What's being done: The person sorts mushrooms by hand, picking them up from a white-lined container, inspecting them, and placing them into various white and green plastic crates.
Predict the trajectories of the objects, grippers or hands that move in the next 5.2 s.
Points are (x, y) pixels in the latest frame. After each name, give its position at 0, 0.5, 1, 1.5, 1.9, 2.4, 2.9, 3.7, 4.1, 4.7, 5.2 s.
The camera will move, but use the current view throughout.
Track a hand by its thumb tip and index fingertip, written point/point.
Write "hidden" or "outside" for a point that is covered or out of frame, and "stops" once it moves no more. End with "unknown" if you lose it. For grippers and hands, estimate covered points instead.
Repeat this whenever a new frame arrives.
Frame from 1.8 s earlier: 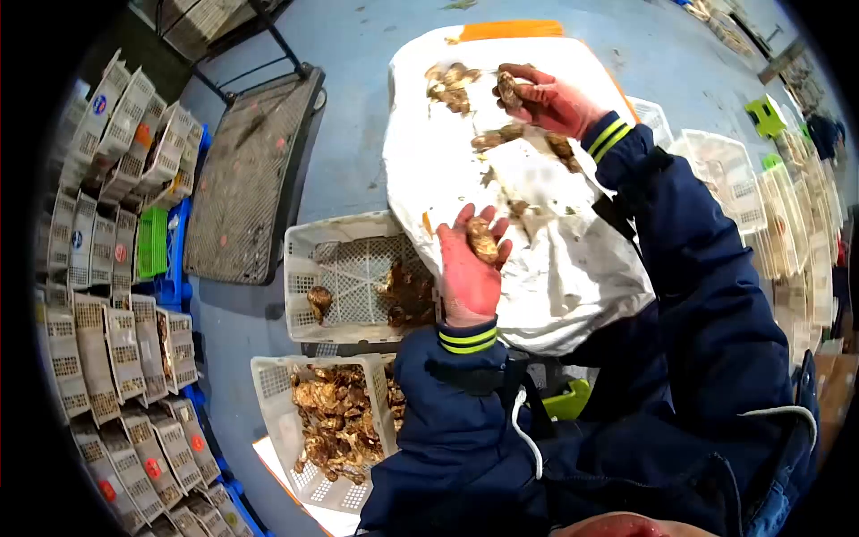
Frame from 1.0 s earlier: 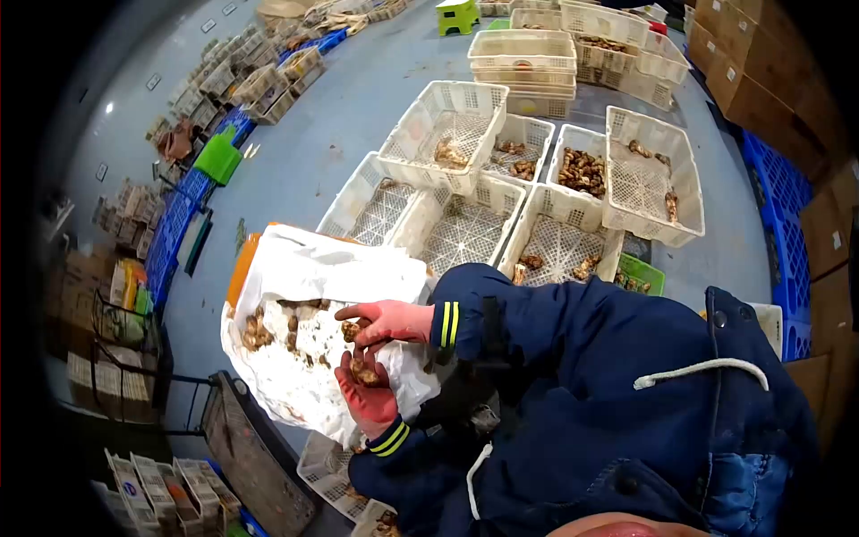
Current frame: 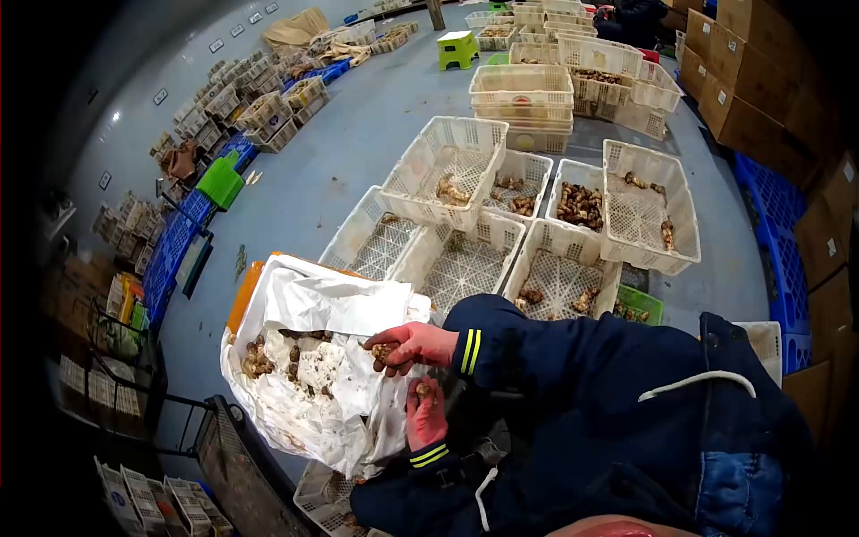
small brown mushroom: (381, 353) (384, 354) (392, 346) (399, 327) (397, 308) (525, 255) hidden hidden hidden hidden hidden
plump tan mushroom: (424, 391) (427, 402) (425, 405) (424, 406) (425, 407) (426, 407) (379, 369) (399, 318) (424, 277) (494, 219) (491, 230)
left hand: (422, 393)/(418, 378) (412, 395)/(414, 381) (405, 400)/(412, 389) (404, 402)/(411, 392) (404, 402)/(412, 391) (410, 399)/(416, 387) (339, 378)/(356, 348) (348, 394)/(361, 372) (361, 387)/(376, 368) (360, 397)/(372, 379) (362, 397)/(374, 380)
right hand: (391, 355)/(369, 343) (390, 365)/(369, 343) (388, 356)/(373, 340) (394, 324)/(378, 319) (404, 300)/(386, 291) (518, 240)/(514, 240) (409, 284)/(395, 283) (409, 309)/(384, 311) (431, 289)/(403, 266) (499, 223)/(487, 203) (502, 231)/(478, 213)

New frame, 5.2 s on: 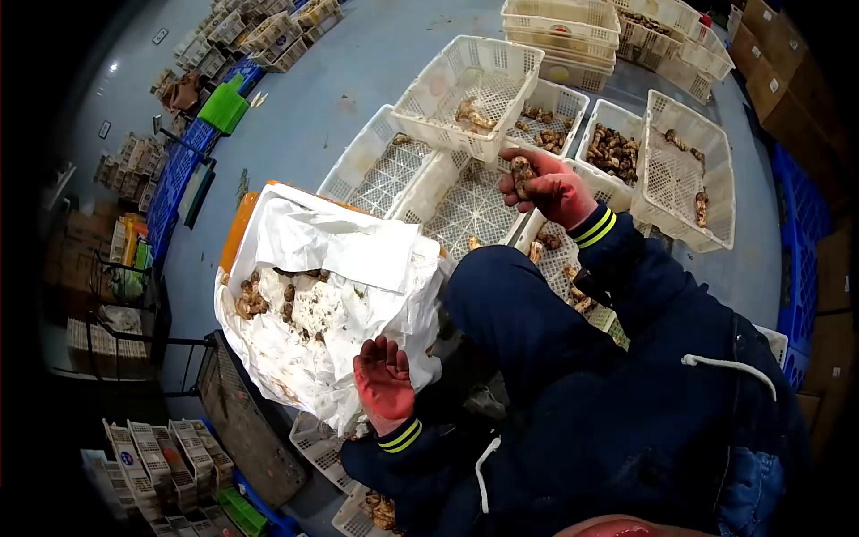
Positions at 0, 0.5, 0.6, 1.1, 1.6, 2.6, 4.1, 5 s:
plump tan mushroom: (522, 177) (444, 120) hidden hidden hidden hidden hidden hidden
brown round-capped mushroom: hidden hidden hidden (244, 303) (233, 328) (309, 375) (337, 358) (330, 361)
left hand: (355, 359)/(369, 340) (324, 372)/(335, 352) (310, 378)/(316, 360) (295, 409)/(294, 386) (299, 395)/(305, 372) (314, 385)/(299, 379) (342, 372)/(349, 358) (330, 374)/(345, 361)
right hand: (536, 182)/(507, 153) (450, 102)/(442, 107) (347, 139)/(342, 145) (239, 292)/(232, 293) (226, 322)/(224, 318) (322, 378)/(280, 341) (330, 360)/(312, 347) (325, 368)/(303, 347)

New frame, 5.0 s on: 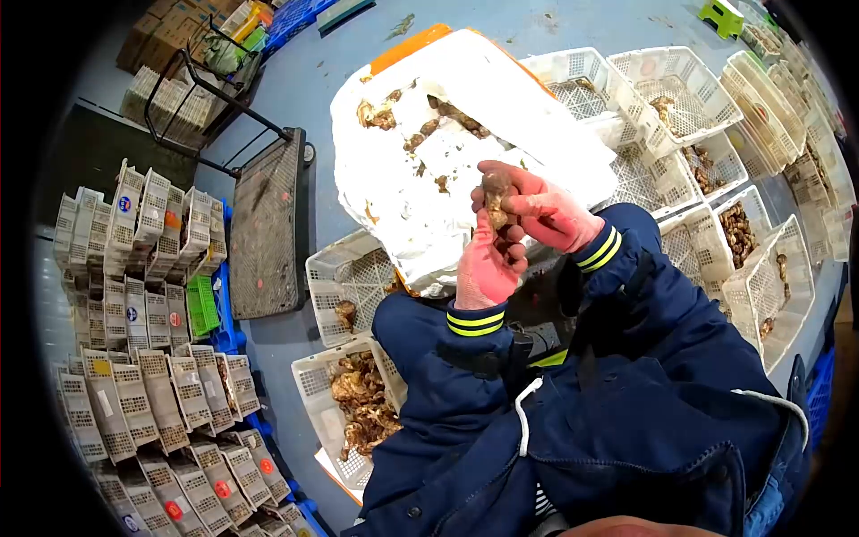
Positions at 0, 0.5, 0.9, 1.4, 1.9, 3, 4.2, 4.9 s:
brown round-capped mushroom: (498, 199) (500, 198) (484, 204) (488, 208) (320, 379) hidden hidden hidden
large open-cap mushroom: (365, 113) (365, 113) (365, 113) (365, 113) (365, 113) (361, 89) (413, 202) (432, 213)
left hand: (477, 212)/(499, 211) (484, 211)/(512, 204) (470, 215)/(499, 225) (479, 219)/(505, 224) (327, 386)/(328, 368) (381, 213)/(396, 205) (430, 208)/(428, 192) (447, 208)/(449, 199)
right hand: (514, 198)/(482, 167) (512, 197)/(487, 170) (507, 201)/(469, 176) (505, 215)/(474, 182) (424, 172)/(416, 154) (382, 92)/(384, 86) (476, 225)/(466, 221) (521, 203)/(504, 205)

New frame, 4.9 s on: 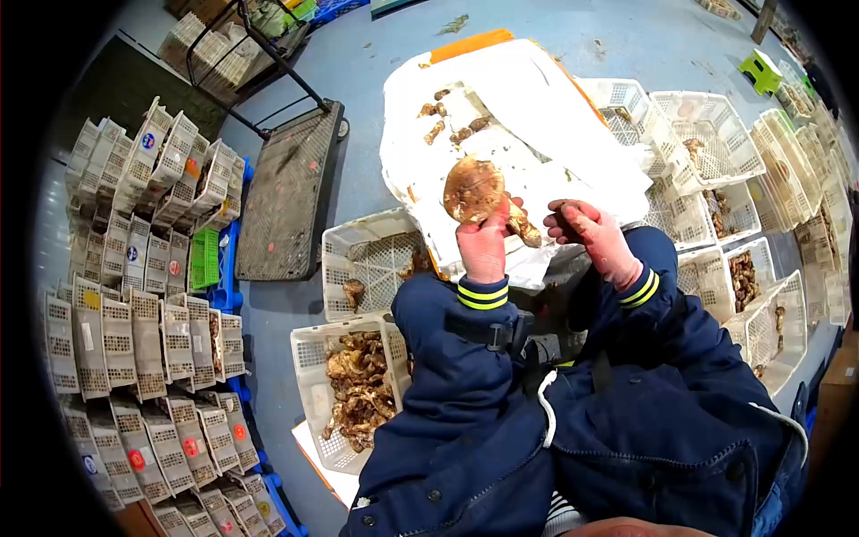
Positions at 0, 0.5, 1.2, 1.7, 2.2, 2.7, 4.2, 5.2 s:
large open-cap mushroom: (485, 199) (500, 197) (530, 176) (694, 110) (684, 139) hidden (697, 153) (697, 153)
small slender mushroom: (434, 132) (434, 132) (434, 132) (434, 132) (434, 132) (431, 131) (725, 171) hidden
dark brown mushroom: (470, 130) (470, 130) (470, 130) (470, 130) (470, 130) (470, 130) (470, 130) (474, 178)
left hand: (502, 196)/(503, 189) (502, 193)/(524, 190) (524, 189)/(540, 192) (601, 182)/(612, 192) (560, 171)/(578, 186) (428, 191)/(454, 185) (536, 188)/(553, 190) (425, 153)/(441, 154)
right hand: (570, 206)/(552, 206) (540, 224)/(520, 234) (596, 217)/(578, 219) (689, 141)/(684, 140) (686, 133)/(690, 131) (439, 118)/(432, 117) (729, 162)/(721, 157) (440, 124)/(439, 123)

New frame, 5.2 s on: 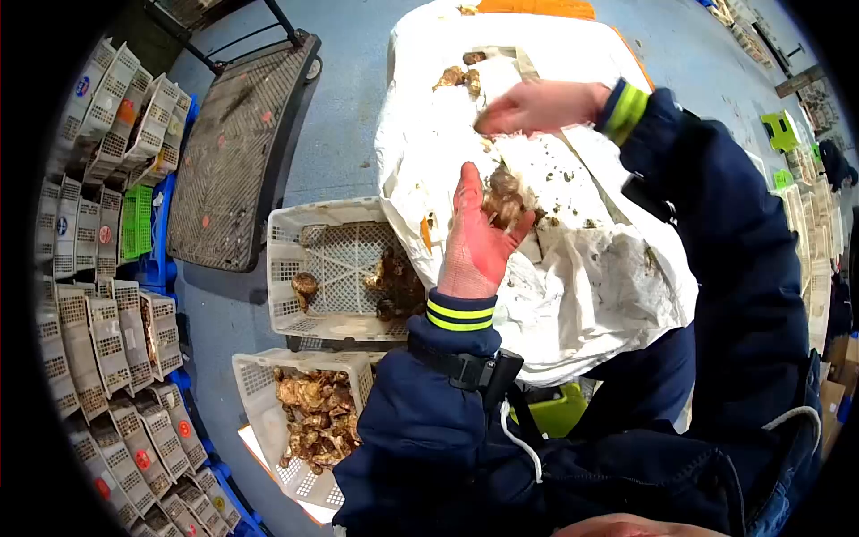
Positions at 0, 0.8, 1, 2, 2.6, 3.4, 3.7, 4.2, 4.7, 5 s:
dark brown mushroom: (503, 199) (507, 216) (503, 220) (580, 287) (728, 311) hidden hidden hidden hidden hidden
knobby tan mushroom: (456, 78) (443, 77) (523, 76) (706, 298) (748, 316) hidden hidden hidden hidden hidden
long brown mushroom: hidden (536, 200) (546, 245) (546, 245) (537, 244) (524, 243) (533, 233) (496, 242) (527, 271) (514, 266)
pale-stemmed mushroom: hidden hidden hidden hidden hidden hidden hidden hidden (603, 72) (581, 67)
white liner sheet: (584, 64) (584, 64) (584, 64) (584, 64) (584, 64) (584, 64) (584, 64) (606, 108) (643, 101) (632, 178)
left hand: (467, 172)/(481, 169) (485, 194)/(487, 177) (498, 204)/(503, 187) (649, 313)/(663, 306) (747, 332)/(739, 326) (472, 286)/(502, 269) (484, 237)/(495, 220) (466, 228)/(484, 214) (489, 236)/(513, 212) (476, 238)/(502, 236)
right hand: (492, 121)/(484, 112) (454, 79)/(442, 60) (534, 65)/(509, 50) (724, 329)/(717, 266) (747, 329)/(745, 316) (523, 237)/(494, 219) (543, 226)/(520, 206) (528, 159)/(515, 138) (626, 43)/(617, 34) (595, 62)/(580, 48)

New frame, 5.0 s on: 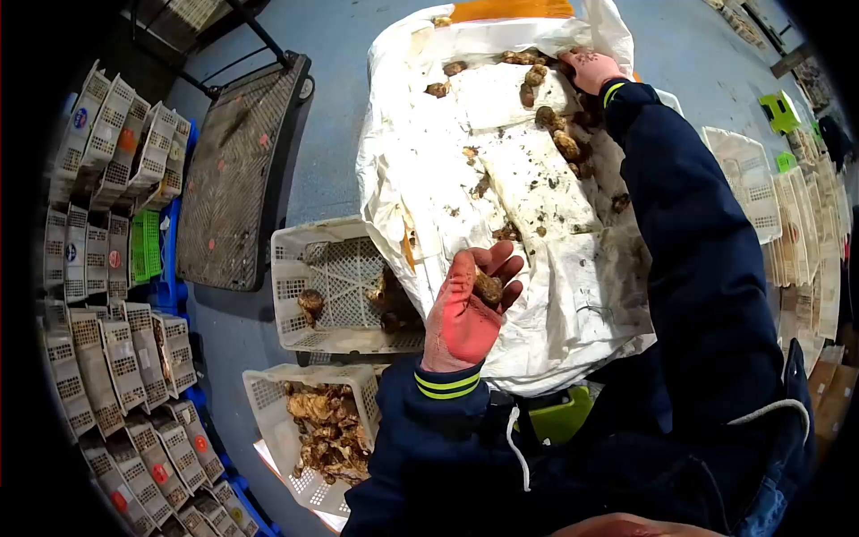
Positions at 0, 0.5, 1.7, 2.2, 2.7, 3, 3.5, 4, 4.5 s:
long brown mushroom: (486, 286) (502, 315) (647, 399) (671, 377) (684, 367) (685, 366) (684, 364) (683, 366) (682, 380)
pale-stemmed mushroom: (565, 67) (612, 122) (698, 333) (762, 320) (748, 327) (748, 334) (750, 340) (729, 352) (658, 448)
left hand: (455, 257)/(481, 253) (480, 268)/(503, 251) (598, 336)/(603, 311) (631, 313)/(633, 302) (645, 308)/(646, 299) (646, 308)/(647, 299) (645, 308)/(645, 300) (642, 311)/(645, 302) (645, 321)/(659, 317)
right hand: (578, 60)/(562, 47) (637, 116)/(600, 98) (710, 352)/(686, 325) (766, 333)/(759, 312) (757, 336)/(751, 320) (757, 342)/(753, 325) (760, 345)/(755, 327) (737, 361)/(732, 347) (664, 442)/(662, 442)

